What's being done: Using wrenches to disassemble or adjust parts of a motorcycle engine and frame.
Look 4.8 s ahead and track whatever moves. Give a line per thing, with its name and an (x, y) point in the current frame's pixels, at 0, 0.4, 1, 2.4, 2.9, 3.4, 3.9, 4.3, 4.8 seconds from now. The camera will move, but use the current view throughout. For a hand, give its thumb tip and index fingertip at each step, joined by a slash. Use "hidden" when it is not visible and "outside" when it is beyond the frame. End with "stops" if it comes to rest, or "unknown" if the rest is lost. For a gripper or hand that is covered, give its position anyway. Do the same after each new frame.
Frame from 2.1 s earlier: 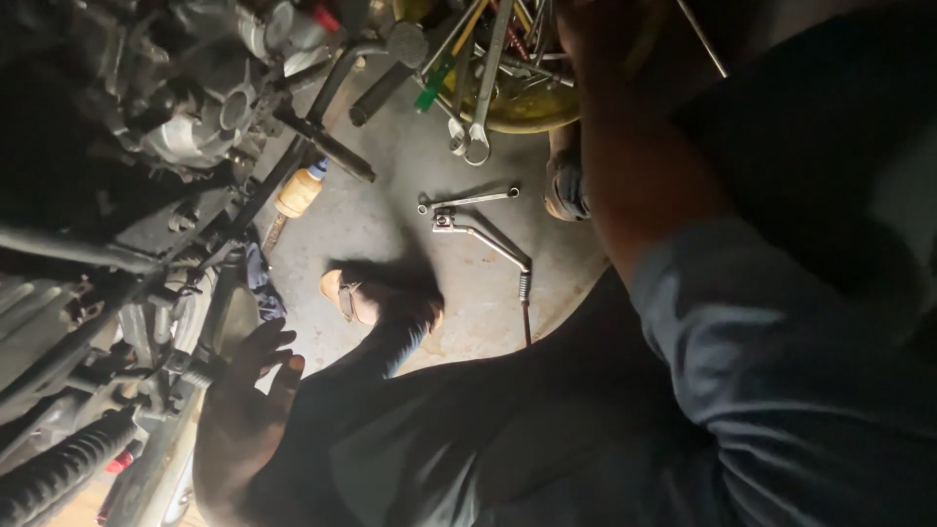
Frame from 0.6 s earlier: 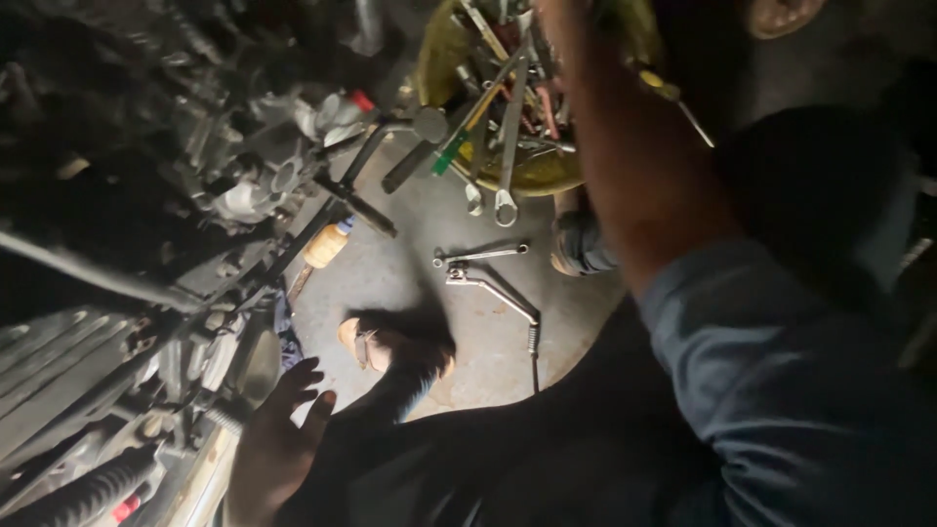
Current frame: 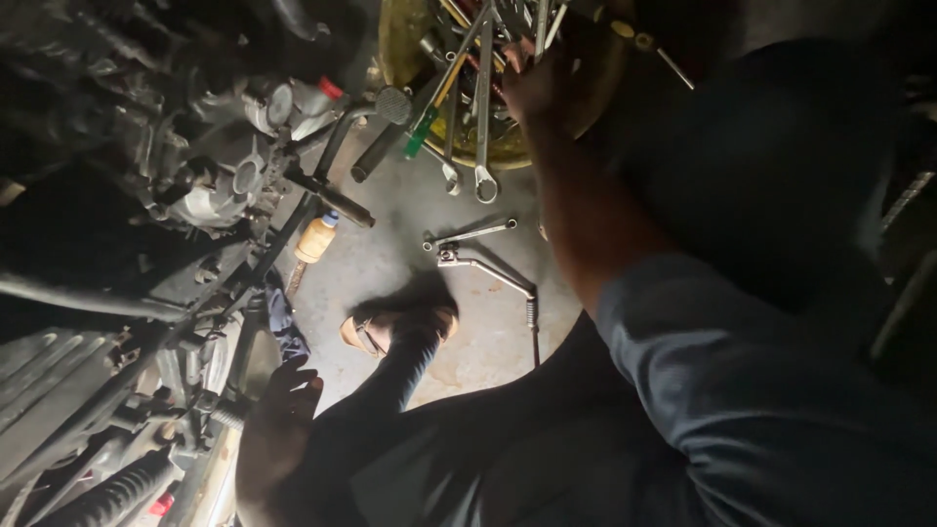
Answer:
long silver ring spanner: (485, 102) (485, 102) (485, 102) (452, 156) (458, 163) (456, 119) (456, 119) (456, 88) (441, 119)
green-handled screwdriver: (438, 97) (438, 97) (438, 97) (428, 113) (423, 120) (398, 133) (398, 133) (398, 133) (425, 110)
silver open-end wrench: (449, 129) (449, 129) (449, 129) (447, 176) (448, 176) (444, 147) (444, 147) (445, 144) (439, 156)
left hand: (315, 385)/(300, 364) (316, 385)/(302, 363) (323, 385)/(311, 360) (329, 372)/(314, 346) (324, 374)/(312, 348) (315, 382)/(300, 351) (315, 379)/(301, 349) (319, 372)/(305, 345) (317, 371)/(302, 348)
right hand: (510, 68)/(547, 37) (505, 78)/(541, 56) (482, 85)/(507, 64) (412, 112)/(465, 69) (429, 98)/(457, 64) (508, 100)/(508, 95) (464, 99)/(471, 101) (426, 109)/(436, 113) (455, 136)/(456, 116)

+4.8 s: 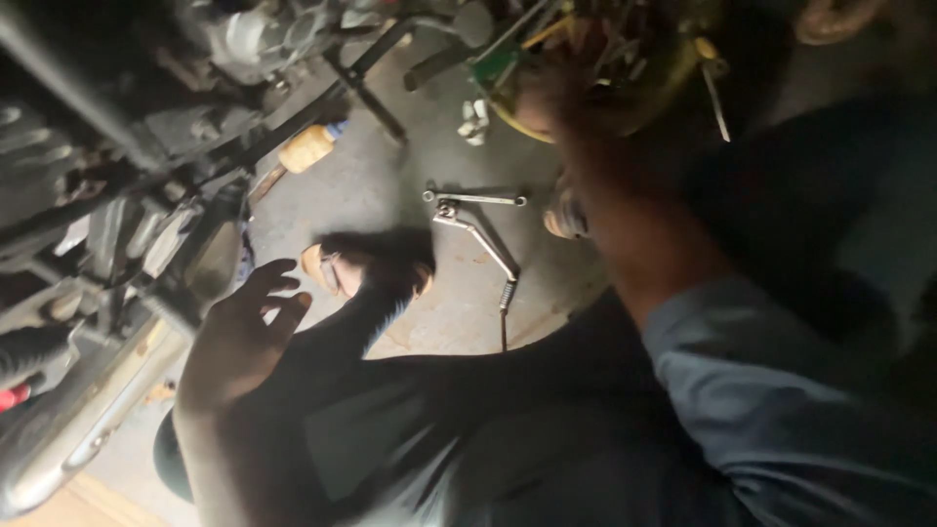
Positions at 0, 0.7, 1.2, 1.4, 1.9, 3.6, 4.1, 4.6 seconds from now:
long silver ring spanner: (505, 73) (529, 90) stops
green-handled screwdriver: (520, 50) (516, 77) (509, 61) stops
left hand: (304, 298)/(291, 268) (313, 300)/(304, 262) (307, 297)/(294, 265) (312, 300)/(301, 266) (310, 288)/(297, 256) (297, 322)/(280, 289) unknown
right hand: (506, 99)/(514, 79) (566, 110)/(544, 80) (602, 105)/(588, 68) (576, 115)/(575, 88) (541, 2)/(564, 11) outside outside (575, 17)/outside

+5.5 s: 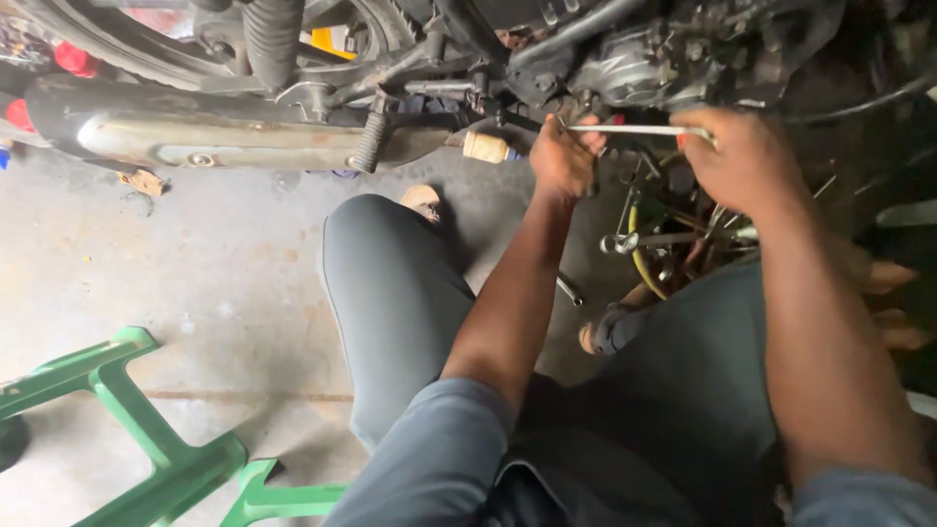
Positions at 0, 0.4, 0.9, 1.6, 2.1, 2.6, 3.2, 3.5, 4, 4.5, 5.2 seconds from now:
offset ring wrench: (637, 130) (629, 118) (585, 99) (508, 120) (537, 134) (570, 91) (521, 83) (439, 76) hidden hidden (597, 101)
left hand: (554, 112)/(585, 115) (551, 113)/(581, 108) (559, 135)/(575, 141) (493, 107)/(513, 124) (488, 107)/(514, 102) (564, 123)/(557, 92) (601, 124)/(593, 123) (612, 110)/(610, 122) (569, 118)/(594, 125) (582, 131)/(567, 142) (592, 128)/(570, 136)
right hand: (675, 147)/(670, 126) (661, 113)/(674, 102) (647, 146)/(634, 149) (553, 141)/(546, 133) (592, 146)/(561, 154) (589, 102)/(585, 89) (579, 98)/(595, 45) (477, 86)/(478, 48) (615, 99)/(593, 81) (593, 99)/(576, 98) (661, 173)/(623, 68)

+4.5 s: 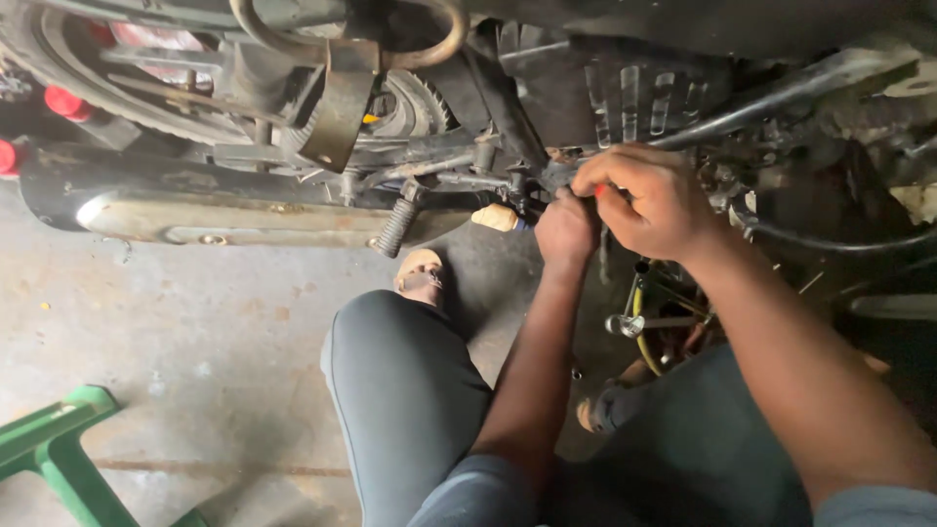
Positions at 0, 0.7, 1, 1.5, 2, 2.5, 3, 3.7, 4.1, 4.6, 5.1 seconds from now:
offset ring wrench: hidden (606, 182) (594, 192) (576, 207) (560, 222) (660, 196) (638, 213) (641, 215) (648, 213) (644, 219) (639, 213)
left hand: (587, 197)/(571, 204) (597, 196)/(575, 200) (604, 205)/(594, 203) (582, 204)/(581, 195) (586, 198)/(593, 185) (577, 196)/(589, 198) (548, 185)/(580, 192) (560, 186)/(583, 188) (557, 189)/(587, 190) (555, 181)/(588, 185) (543, 178)/(578, 182)
right hand: (605, 189)/(588, 186) (668, 287)/(639, 174) (608, 289)/(594, 159) (476, 329)/(411, 221) (538, 272)/(530, 244) (722, 208)/(722, 204) (685, 239)/(690, 221) (893, 266)/(758, 213) (873, 305)/(716, 216) (842, 361)/(763, 222) (840, 385)/(891, 248)

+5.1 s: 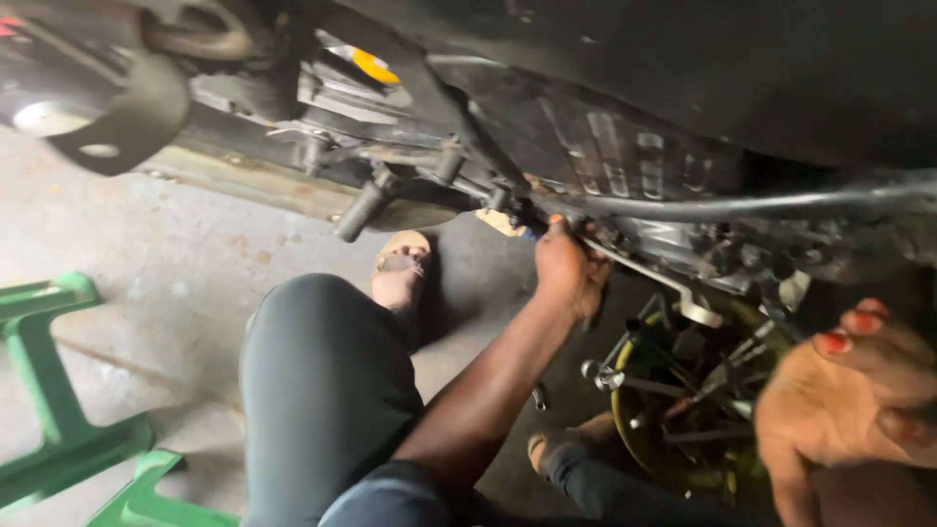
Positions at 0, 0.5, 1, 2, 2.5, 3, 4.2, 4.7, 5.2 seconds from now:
offset ring wrench: (641, 269) (657, 265) (618, 269) (636, 303) (592, 270) (575, 258) (654, 337) (636, 311) (616, 253)
left hand: (553, 209)/(587, 222) (563, 212)/(596, 229) (548, 217)/(579, 224) (555, 236)/(580, 247) (536, 237)/(563, 250) (553, 227)/(560, 230) (577, 280)/(590, 283) (591, 304)/(590, 288) (569, 270)/(556, 270)
right hand: outside/(882, 405) (689, 466)/(817, 362) (667, 473)/(771, 331) (698, 428)/(778, 304) (662, 483)/(685, 425) (686, 461)/(701, 438) (683, 387)/(688, 374) (628, 376)/(642, 360) unknown

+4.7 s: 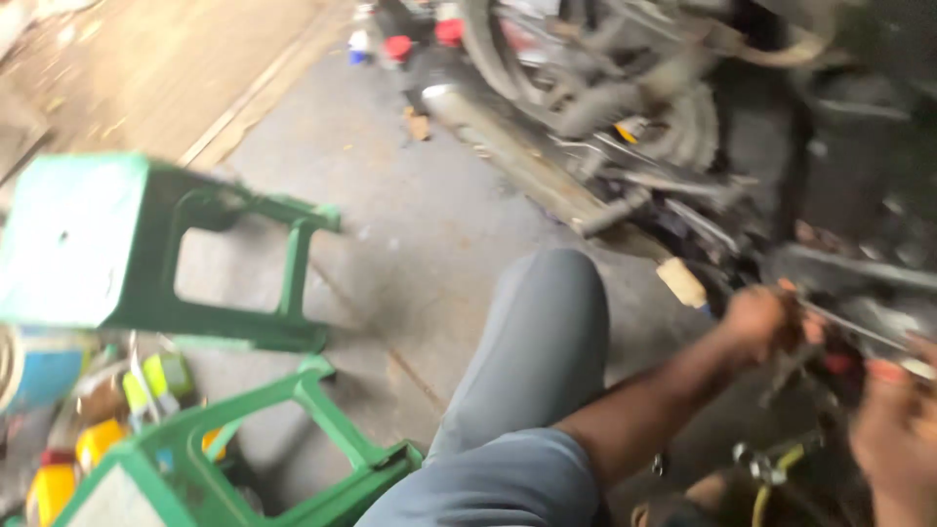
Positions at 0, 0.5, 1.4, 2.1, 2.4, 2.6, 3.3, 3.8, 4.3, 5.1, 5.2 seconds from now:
offset ring wrench: (857, 331) (846, 271) (846, 261) (834, 302) (797, 328) (776, 298) (706, 228) (705, 228) (702, 229) (732, 231) (749, 240)
left hand: (777, 331)/(781, 316) (783, 274)/(761, 275) (821, 259)/(784, 250) (818, 277)/(775, 271) (820, 280)/(782, 278) (812, 275)/(778, 281) (789, 245)/(805, 280) (801, 259)/(811, 283) (805, 259)/(803, 284) (808, 273)/(768, 290) (808, 274)/(768, 288)

